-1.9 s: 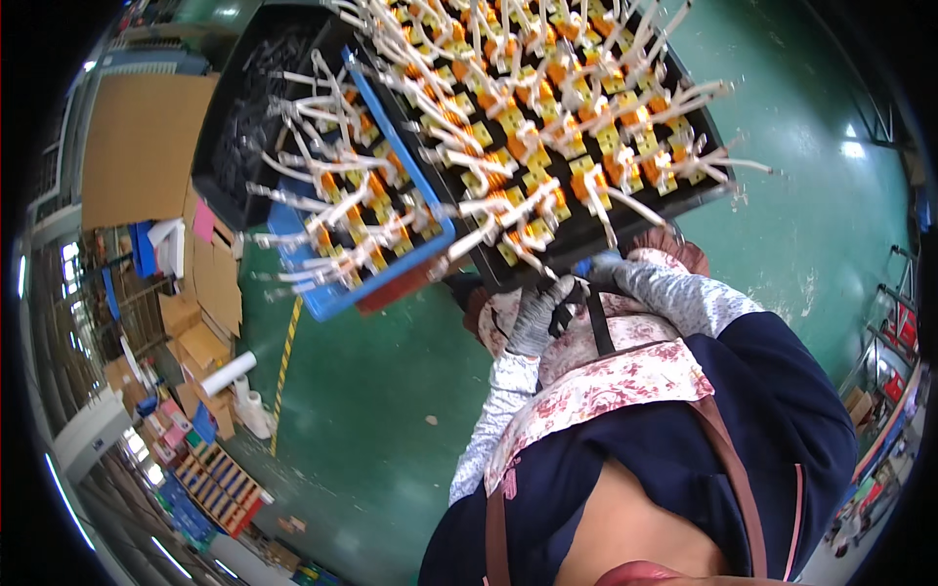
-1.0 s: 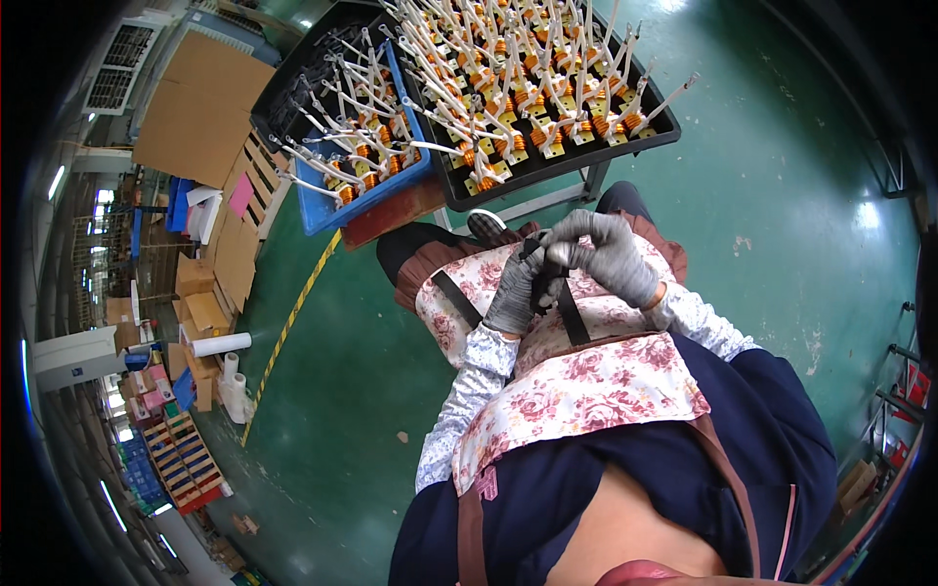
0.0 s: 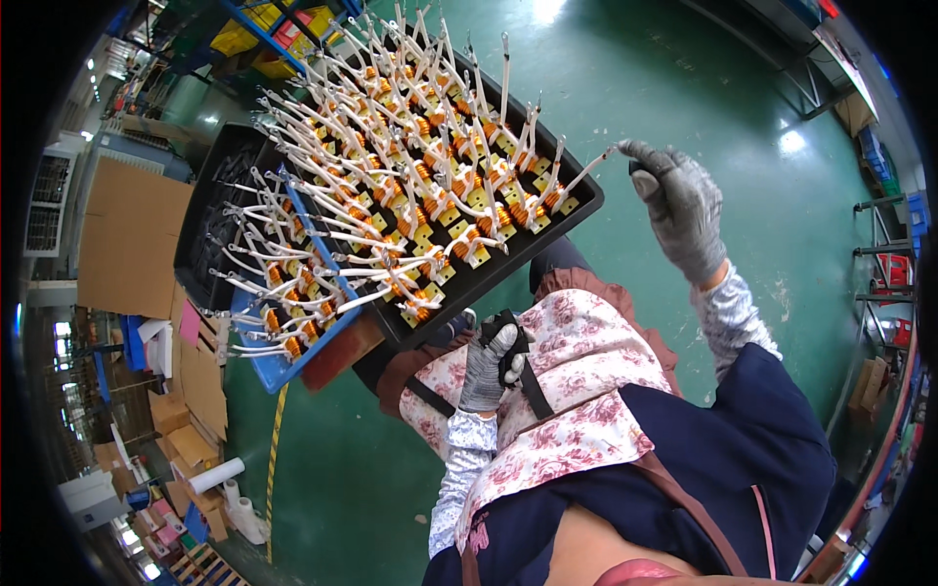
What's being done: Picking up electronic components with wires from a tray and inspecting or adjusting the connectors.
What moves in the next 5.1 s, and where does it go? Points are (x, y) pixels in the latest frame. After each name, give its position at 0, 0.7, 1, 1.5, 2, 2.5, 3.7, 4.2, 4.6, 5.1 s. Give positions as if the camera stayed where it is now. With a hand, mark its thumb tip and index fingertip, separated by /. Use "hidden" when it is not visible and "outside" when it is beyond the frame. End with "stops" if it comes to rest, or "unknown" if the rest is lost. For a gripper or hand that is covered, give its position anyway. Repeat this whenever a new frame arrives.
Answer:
bunch of black sleeves: (507, 343) (519, 348) (516, 349) (521, 348) (522, 343) (517, 320) (522, 341) (523, 342) (516, 346) (517, 350)
black sleeve: (638, 168) hidden hidden hidden (604, 161) (610, 155) stops
left hand: (511, 324)/(520, 334) (523, 336)/(527, 336) (518, 335)/(526, 337) (524, 335)/(530, 338) (527, 330)/(532, 339) (527, 313)/(534, 316) (530, 333)/(535, 328) (530, 331)/(535, 326) (527, 335)/(531, 331) (526, 338)/(530, 334)
right hand: (633, 174)/(632, 149) (635, 141)/(614, 129) (649, 144)/(636, 141) (618, 162)/(612, 152) (602, 173)/(592, 155) (543, 325)/(536, 266) (565, 185)/(569, 177) (574, 172)/(576, 161) (579, 199)/(581, 191) (582, 205)/(587, 200)

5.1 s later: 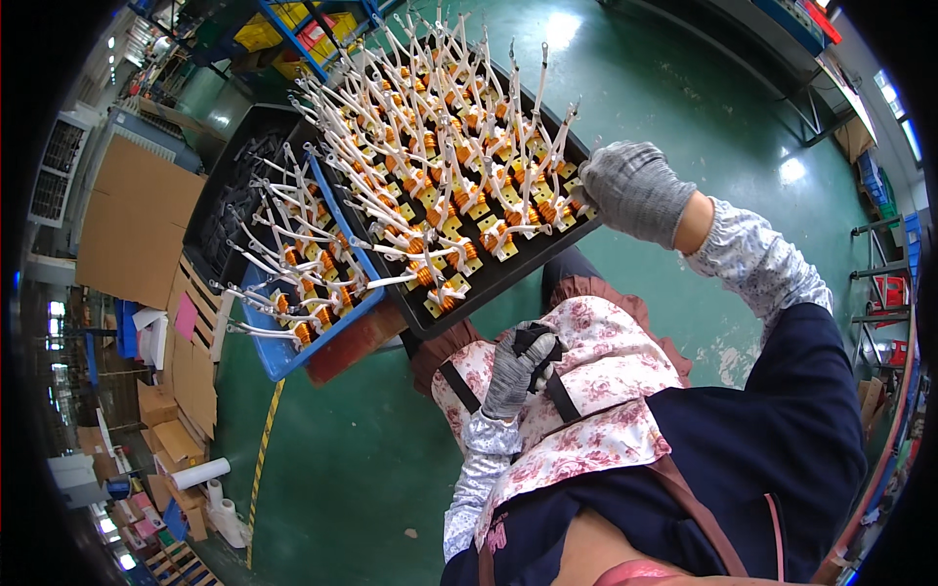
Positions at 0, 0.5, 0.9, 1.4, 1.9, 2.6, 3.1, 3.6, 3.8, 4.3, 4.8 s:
black sleeve: hidden hidden hidden (644, 210) (640, 228) (621, 204) (611, 199) stops
left hand: (549, 335)/(552, 332) (542, 331)/(541, 329) (547, 330)/(544, 327) (554, 327)/(552, 323) (555, 330)/(558, 327) (560, 328)/(560, 322) (572, 342)/(564, 317) (569, 337)/(571, 326) stops
right hand: (609, 205)/(614, 200) (583, 192)/(582, 178) (561, 200)/(571, 191) (654, 229)/(652, 223) (642, 219)/(653, 239) (638, 204)/(626, 227) (559, 326)/(559, 315) (626, 230)/(597, 230) (620, 132)/(614, 113) (606, 134)/(600, 125) (604, 154)/(602, 153)

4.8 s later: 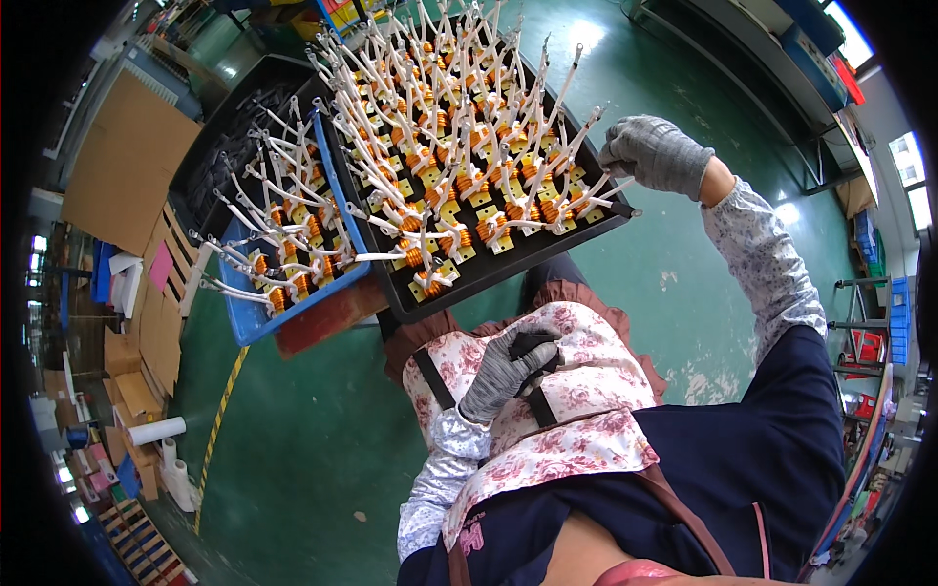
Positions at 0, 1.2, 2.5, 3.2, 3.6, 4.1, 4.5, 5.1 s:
right hand: (617, 165)/(615, 163) (535, 347)/(515, 317) (587, 143)/(587, 130) (587, 158)/(596, 154) (579, 173)/(576, 166) (576, 179)/(577, 175) (580, 194)/(565, 178) (566, 188)/(572, 175)

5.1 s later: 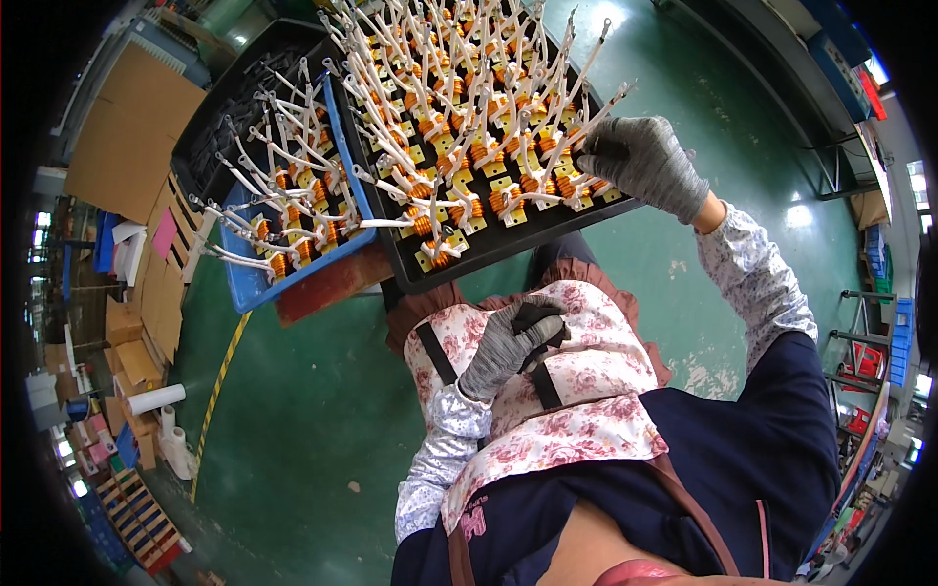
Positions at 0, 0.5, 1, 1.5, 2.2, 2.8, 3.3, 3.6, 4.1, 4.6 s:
bunch of black sleeves: (539, 324) (537, 319) (529, 321) (523, 319) (525, 316) (520, 316) (528, 318) stops
black sleeve: hidden hidden (558, 283) hidden hidden (592, 210) (575, 213) (576, 216) (572, 204) (572, 204)
left hand: (555, 320)/(559, 311) (555, 324)/(554, 300) (532, 311)/(541, 299) (537, 302)/(544, 301) (534, 301)/(548, 317) (531, 301)/(543, 317) (538, 312)/(542, 308) (537, 314)/(540, 309) (549, 311)/(555, 303) (540, 312)/(550, 309)
right hand: (586, 162)/(593, 150) (541, 319)/(529, 294) (549, 294)/(543, 281) (533, 302)/(517, 281) (603, 212)/(599, 190) (614, 221)/(609, 210) (581, 223)/(579, 198) (583, 222)/(583, 207) (545, 295)/(530, 284) (542, 207)/(532, 182)

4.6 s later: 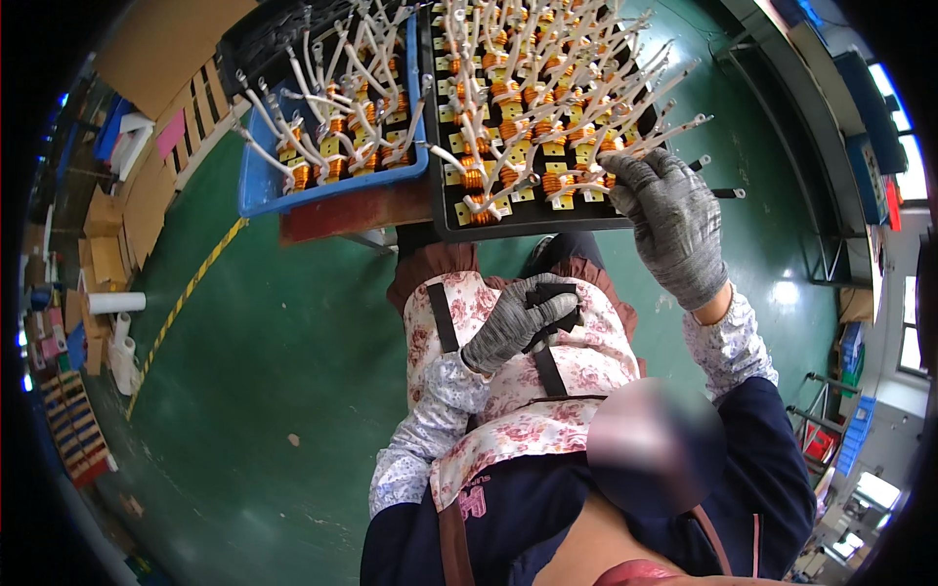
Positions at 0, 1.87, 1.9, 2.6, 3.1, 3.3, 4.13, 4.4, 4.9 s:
bunch of black sleeves: (553, 305) (575, 221) (575, 222) (557, 267) (526, 270) (474, 234) (502, 247) (499, 248) (494, 245)
black sleeve: hidden hidden hidden hidden (563, 264) (556, 224) hidden hidden (582, 271)
left hand: (569, 296)/(575, 297) (595, 223)/(595, 181) (596, 224)/(596, 181) (574, 266)/(579, 257) (534, 263)/(539, 245) (493, 217)/(492, 186) (527, 236)/(531, 225) stops
right hand: (617, 192)/(612, 167) (608, 192)/(610, 161) (608, 190)/(612, 155) (613, 203)/(618, 175) (608, 235)/(588, 247) (566, 218)/(545, 223) (573, 273)/(581, 249) (568, 265)/(569, 245) (589, 260)/(568, 291)

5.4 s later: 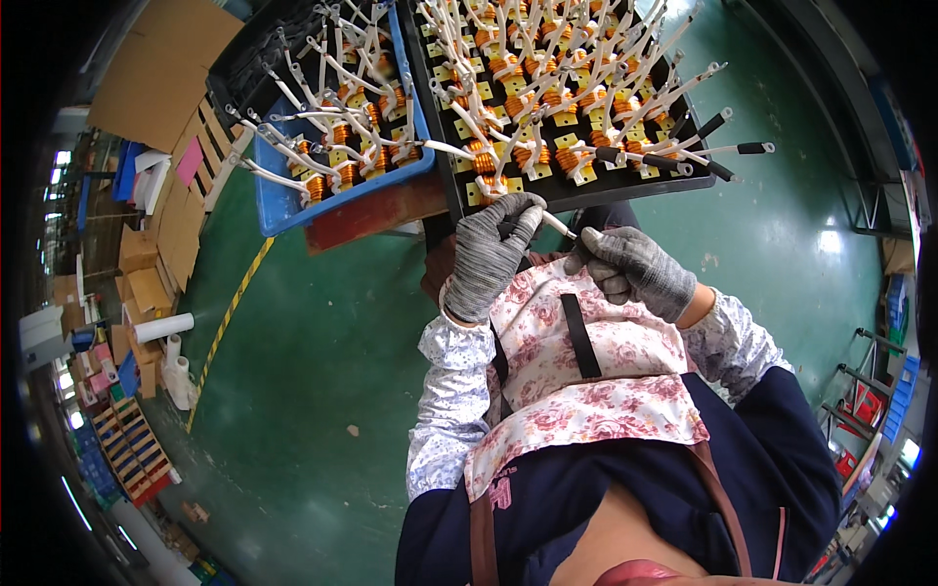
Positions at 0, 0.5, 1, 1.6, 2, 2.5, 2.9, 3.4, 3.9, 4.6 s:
bunch of black sleeves: (511, 226) (504, 228) (494, 246) (496, 240) (495, 201) (505, 211) (513, 217) (512, 214) (503, 213) (510, 269)
black sleeve: (583, 245) (552, 223) (558, 227) (545, 222) (547, 263) (547, 263) (547, 263) (547, 263) (547, 263) hidden
black sleeve: hidden hidden hidden hidden (599, 205) (605, 227) (604, 231) (572, 216) (555, 207) hidden
left hand: (538, 212)/(540, 201) (531, 211)/(536, 201) (515, 218)/(528, 213) (502, 217)/(510, 191) (518, 183)/(524, 169) (530, 200)/(534, 187) (537, 205)/(538, 190) (536, 204)/(536, 187) (529, 204)/(531, 186) (551, 275)/(540, 235)
right hand: (586, 228)/(576, 268) (561, 209)/(558, 243) (558, 304)/(545, 296) (563, 255)/(551, 238) (610, 209)/(589, 205) (613, 217)/(593, 214) (604, 229)/(602, 214) (570, 217)/(581, 235) (571, 188)/(575, 223) (547, 259)/(555, 233)

